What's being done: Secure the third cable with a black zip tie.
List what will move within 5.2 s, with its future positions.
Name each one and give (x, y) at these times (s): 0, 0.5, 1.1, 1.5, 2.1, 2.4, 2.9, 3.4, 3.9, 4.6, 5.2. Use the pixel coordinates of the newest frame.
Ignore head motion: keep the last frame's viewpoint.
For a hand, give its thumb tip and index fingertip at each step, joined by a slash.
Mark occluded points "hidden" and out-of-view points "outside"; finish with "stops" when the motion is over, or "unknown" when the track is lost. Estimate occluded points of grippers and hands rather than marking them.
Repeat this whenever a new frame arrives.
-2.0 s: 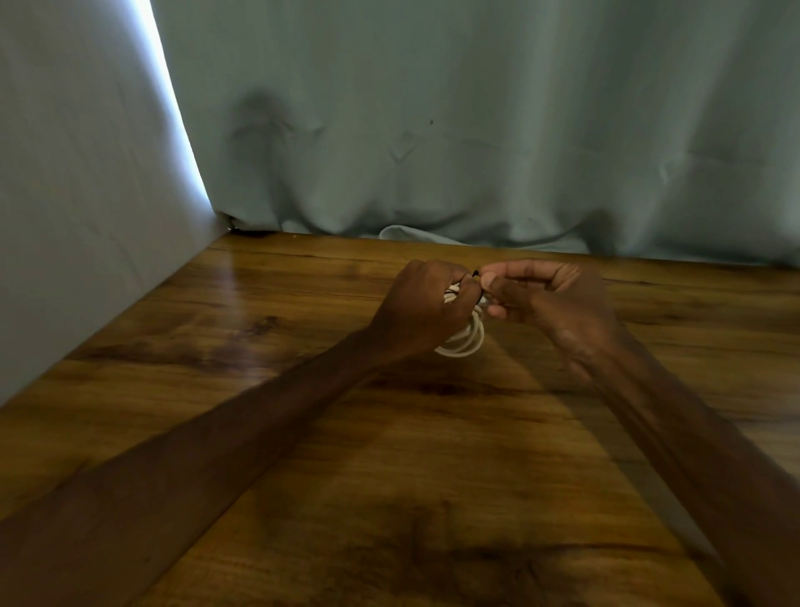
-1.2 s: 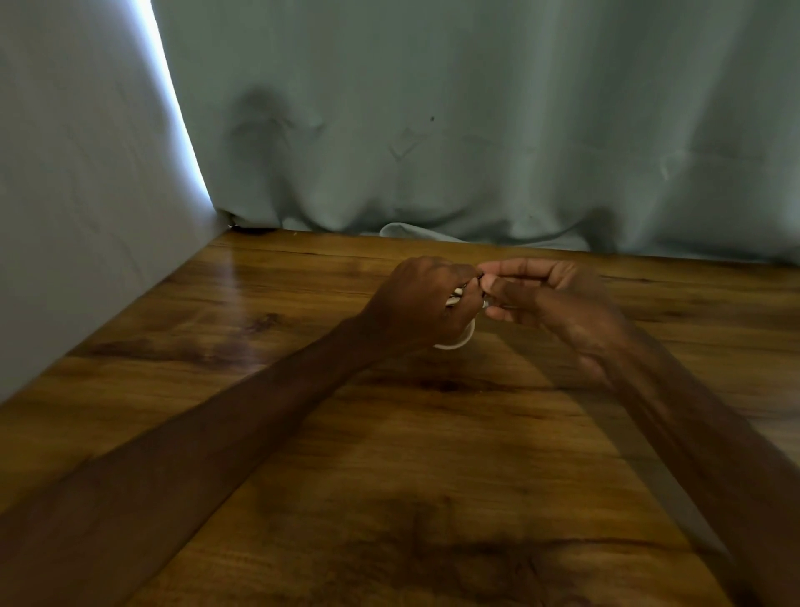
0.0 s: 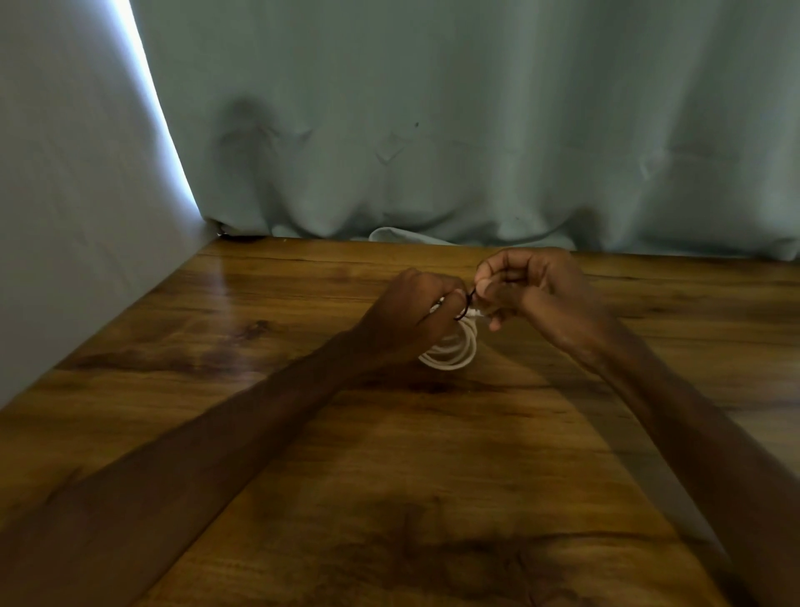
coiled white cable: (450, 339) (465, 333) (468, 347) (478, 336) (472, 341) (475, 342) (457, 342) (467, 340) (470, 341) (476, 344) (471, 337)
black zip tie: (466, 304) (468, 297) (474, 310) (485, 291) (480, 303) (479, 300) (455, 307) (466, 305) (470, 304) (479, 303) (464, 303)
left hand: (458, 284)/(457, 314) (449, 302)/(455, 286) (471, 271)/(485, 287) (490, 294)/(478, 325) (479, 295)/(463, 326) (472, 307)/(463, 313) (440, 286)/(432, 286) (454, 309)/(452, 311) (461, 311)/(459, 299) (471, 305)/(474, 328) (454, 309)/(461, 287)
right hand: (485, 291)/(477, 289) (480, 277)/(475, 277) (491, 290)/(482, 292) (498, 279)/(492, 277) (485, 299)/(479, 287) (488, 289)/(488, 279) (458, 300)/(459, 295) (477, 287)/(476, 268) (478, 296)/(477, 287) (484, 297)/(484, 286) (472, 290)/(470, 287)

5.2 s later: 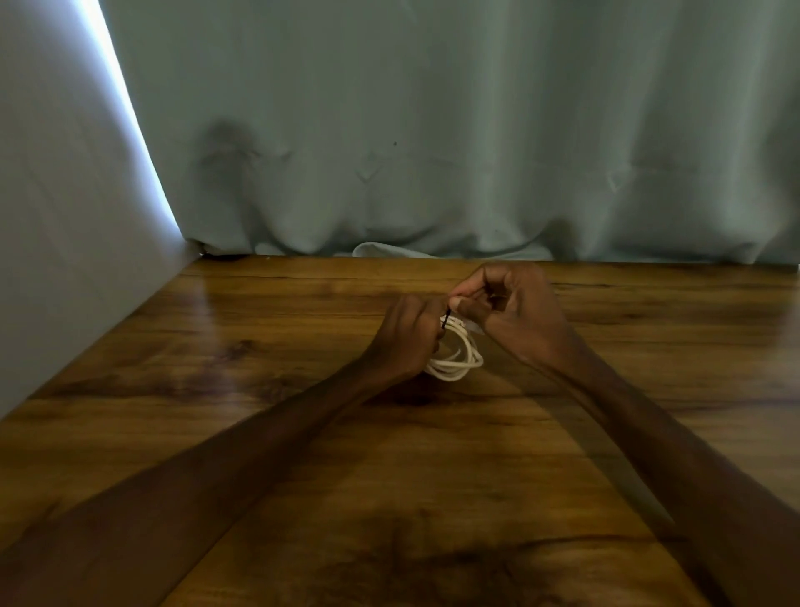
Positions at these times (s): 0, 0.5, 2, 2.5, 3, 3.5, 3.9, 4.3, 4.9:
coiled white cable: (455, 349) (458, 351) (456, 348) (458, 346) (457, 340) (458, 332) (457, 330) (458, 326) (441, 333)
black zip tie: (446, 317) (451, 312) (447, 305) (450, 299) (450, 300) (452, 298) (451, 295) (454, 291) (443, 298)
left hand: (437, 322)/(443, 300) (442, 330)/(440, 320) (436, 315)/(434, 298) (438, 314)/(433, 294) (431, 307)/(427, 292) (423, 344)/(422, 315) (436, 297)/(439, 316) (432, 282)/(456, 313) (433, 315)/(438, 318)

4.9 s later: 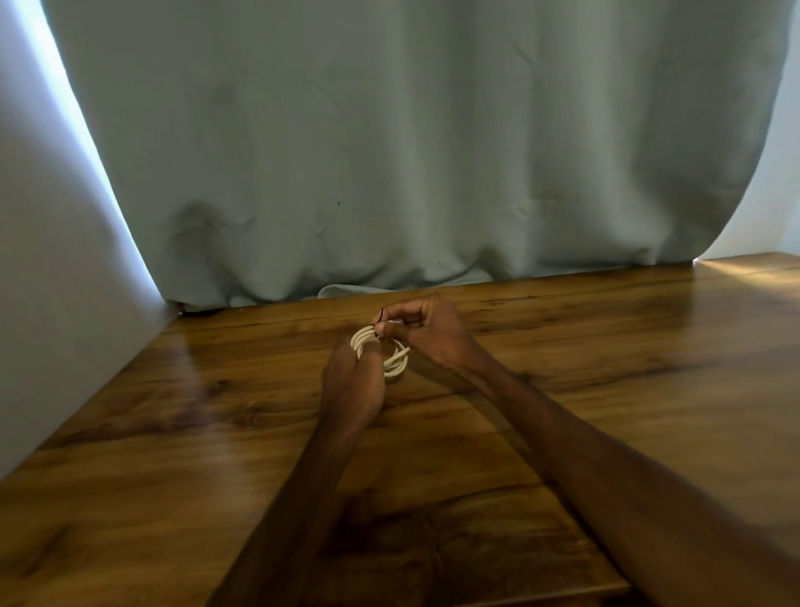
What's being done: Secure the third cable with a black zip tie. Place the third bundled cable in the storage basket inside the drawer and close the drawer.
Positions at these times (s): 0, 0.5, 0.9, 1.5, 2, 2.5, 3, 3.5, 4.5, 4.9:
coiled white cable: (380, 350) (427, 329) (543, 350) outside outside outside outside outside outside outside
black zip tie: (379, 323) (425, 299) (546, 318) outside outside hidden hidden hidden hidden hidden
left hand: (369, 336)/(377, 339) (396, 296)/(402, 331) (539, 294)/(529, 311) (782, 428)/(761, 440) outside outside outside outside outside outside
right hand: (380, 331)/(378, 321) (429, 306)/(426, 299) (538, 317)/(534, 310) outside outside outside outside outside outside outside

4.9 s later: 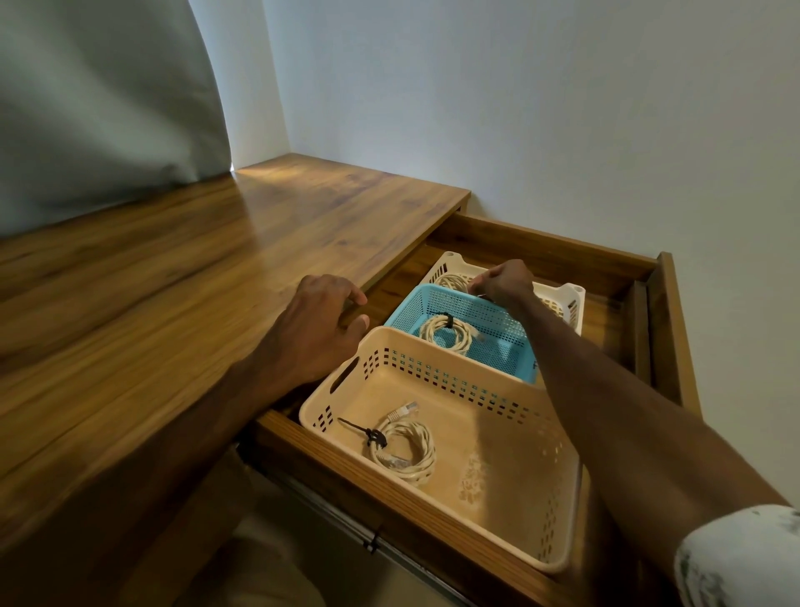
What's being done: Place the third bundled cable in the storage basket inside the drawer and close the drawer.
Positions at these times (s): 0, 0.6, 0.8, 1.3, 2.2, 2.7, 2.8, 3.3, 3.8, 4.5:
left hand: (364, 314)/(363, 295) (427, 375)/(426, 363) (453, 462)/(460, 438) (453, 442)/(455, 429) (442, 404)/(444, 399) (439, 406)/(442, 400) (439, 405)/(442, 399) (438, 401)/(441, 397) (437, 400)/(439, 397) (446, 409)/(450, 407)
right hand: (472, 287)/(476, 289) (471, 284)/(474, 287) (470, 285)/(473, 285) (468, 283)/(472, 283) (469, 278)/(473, 276) (464, 289)/(470, 286) (460, 293)/(476, 288) (463, 294)/(480, 290) (454, 293)/(480, 288) (466, 287)/(476, 281)

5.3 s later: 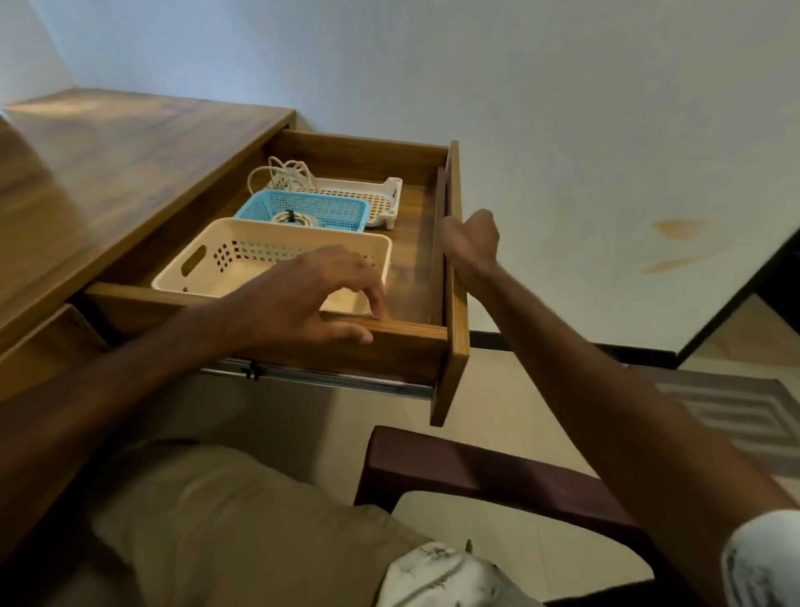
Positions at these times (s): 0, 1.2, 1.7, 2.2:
wooden drawer: (306, 250) (224, 240) (215, 237) (214, 225)
left hand: (376, 334)/(384, 307) (223, 271)/(147, 165) (166, 254)/(140, 217) (129, 244)/(137, 205)
right hand: (453, 225)/(462, 222) (253, 206)/(246, 207) (224, 202)/(201, 210) (213, 196)/(198, 204)

